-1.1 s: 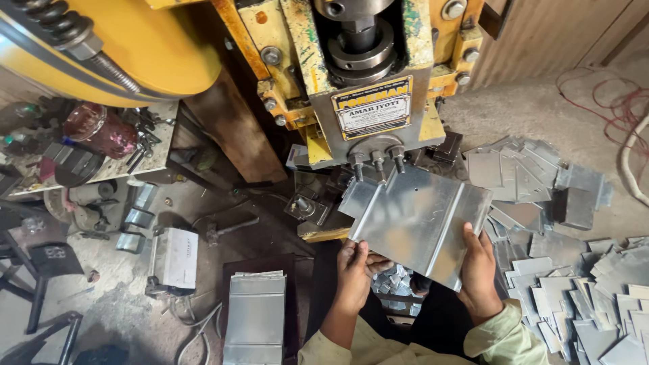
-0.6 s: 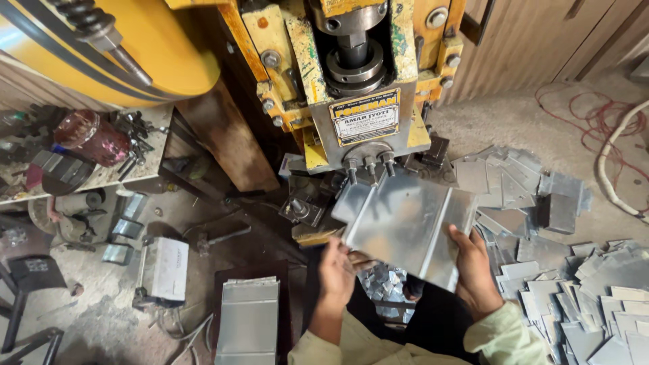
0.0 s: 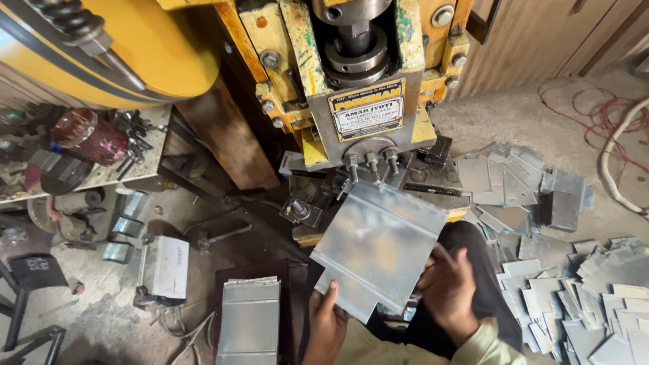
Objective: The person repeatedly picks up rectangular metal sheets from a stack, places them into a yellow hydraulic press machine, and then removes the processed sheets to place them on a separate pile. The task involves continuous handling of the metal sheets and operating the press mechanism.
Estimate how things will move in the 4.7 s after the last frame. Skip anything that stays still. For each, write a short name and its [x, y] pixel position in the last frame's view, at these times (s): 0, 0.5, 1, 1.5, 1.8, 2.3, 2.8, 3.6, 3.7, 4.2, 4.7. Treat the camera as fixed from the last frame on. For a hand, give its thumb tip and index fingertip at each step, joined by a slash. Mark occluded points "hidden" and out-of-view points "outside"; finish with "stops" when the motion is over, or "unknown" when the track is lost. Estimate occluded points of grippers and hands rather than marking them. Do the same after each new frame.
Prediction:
notched metal sheet with a small hole: [377, 248] [383, 223] [390, 227] [396, 230] [398, 224] [399, 220] [407, 273] hidden hidden hidden hidden
rectangular ribbed metal sheet: [249, 326] [249, 326] [249, 326] [249, 326] [249, 326] [249, 326] [249, 326] [249, 326] [249, 326] [251, 312] [254, 314]
left hand: [332, 281]/[339, 274] [343, 255]/[347, 245] [315, 250]/[346, 236] [350, 251]/[347, 238] [350, 241]/[360, 237] [353, 237]/[363, 230] [344, 269]/[353, 263] [256, 279]/[226, 275] [252, 291]/[217, 290] [292, 307]/[262, 287] [235, 306]/[229, 296]
right hand: [453, 244]/[417, 238] [415, 229]/[407, 222] [424, 234]/[417, 225] [473, 221]/[438, 219] [454, 226]/[436, 226] [459, 215]/[438, 212] [494, 230]/[446, 239] unknown

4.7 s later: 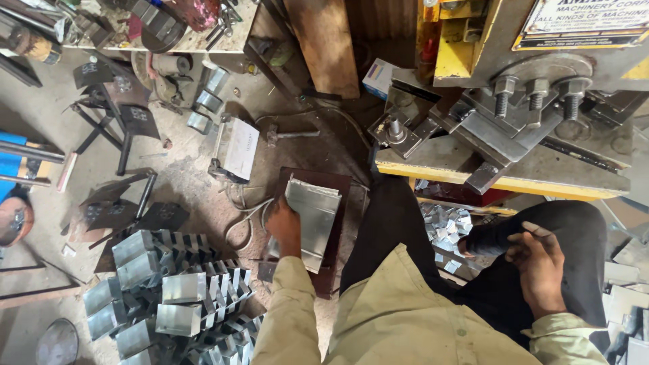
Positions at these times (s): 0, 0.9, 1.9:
rectangular ribbed metal sheet: [306, 225] [297, 220] [358, 250]
left hand: [288, 211]/[284, 199] [343, 221]/[337, 197] [276, 234]/[264, 222]
right hand: [528, 236]/[526, 227] [516, 236]/[505, 230] [490, 251]/[453, 271]

